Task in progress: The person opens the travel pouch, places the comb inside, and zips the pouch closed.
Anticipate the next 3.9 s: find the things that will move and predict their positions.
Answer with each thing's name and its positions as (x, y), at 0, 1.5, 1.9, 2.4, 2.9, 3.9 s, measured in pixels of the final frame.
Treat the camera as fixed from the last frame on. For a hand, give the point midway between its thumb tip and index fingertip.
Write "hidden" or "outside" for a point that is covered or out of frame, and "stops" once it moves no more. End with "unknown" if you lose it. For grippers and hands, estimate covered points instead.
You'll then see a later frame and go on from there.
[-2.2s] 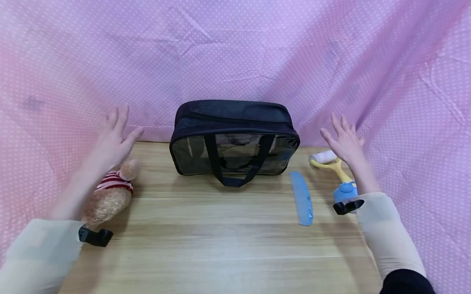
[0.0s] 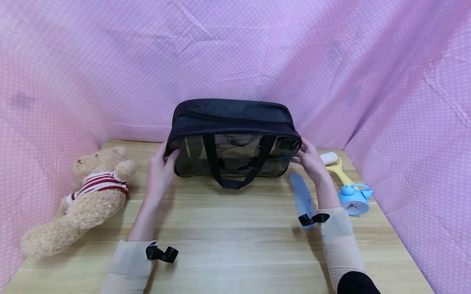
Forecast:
right hand: (289, 143) (299, 139) (301, 135) (303, 125) (298, 116) (269, 103)

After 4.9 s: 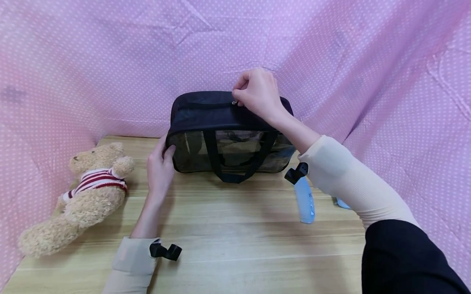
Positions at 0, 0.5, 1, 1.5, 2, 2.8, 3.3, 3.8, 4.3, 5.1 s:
left hand: (169, 138) (169, 137) (170, 137) (170, 137) (170, 136) (170, 136) (170, 135) (169, 136) (166, 132) (180, 98)
right hand: (233, 88) (215, 87) (196, 89) (185, 88) (174, 94) (199, 104) (250, 130) (280, 155) (299, 177) (302, 189)

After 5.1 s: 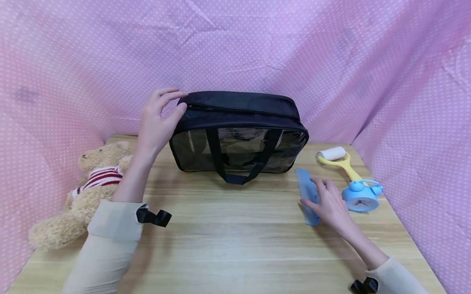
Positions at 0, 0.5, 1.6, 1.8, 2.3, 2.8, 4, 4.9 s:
light blue comb: (308, 197) (307, 196) (309, 195) (311, 195) (317, 191) (333, 160) (308, 102) (270, 98)
left hand: (182, 98) (199, 105) (203, 114) (203, 114) unknown
right hand: (307, 190) (306, 195) (312, 196) (314, 197) (320, 197) (339, 165) (324, 106) (285, 94)

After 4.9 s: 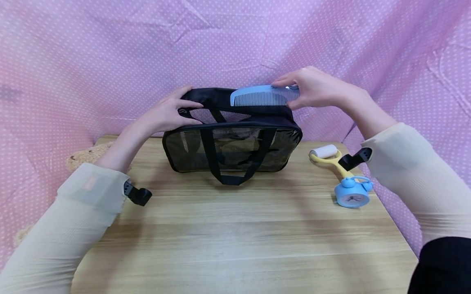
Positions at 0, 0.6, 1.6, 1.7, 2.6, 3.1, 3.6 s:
light blue comb: (266, 96) (246, 102) (231, 112) (231, 115) (224, 158) stops
left hand: (198, 113) (197, 114) (197, 114) (198, 114) (198, 112) (191, 97) (165, 103)
right hand: (279, 93) (256, 96) (238, 106) (237, 106) (233, 100) (223, 89) (209, 80)

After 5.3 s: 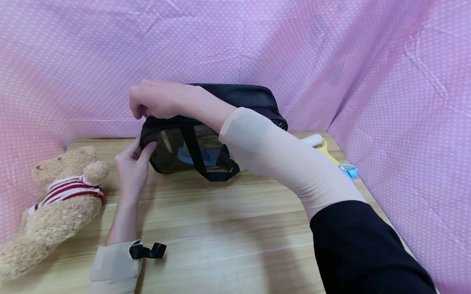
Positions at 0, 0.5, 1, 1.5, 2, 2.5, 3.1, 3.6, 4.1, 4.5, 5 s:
right hand: (139, 113) (142, 112) (146, 102) (149, 104) (154, 98) (158, 92) (168, 95) (181, 92) (203, 88) (211, 84) (224, 82)

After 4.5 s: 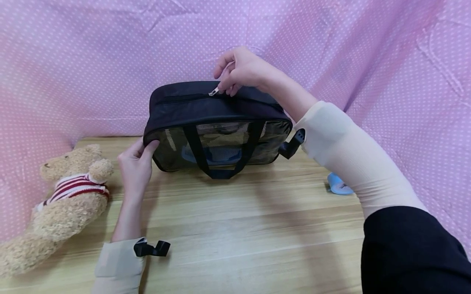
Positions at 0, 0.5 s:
right hand: (214, 82) (226, 80)

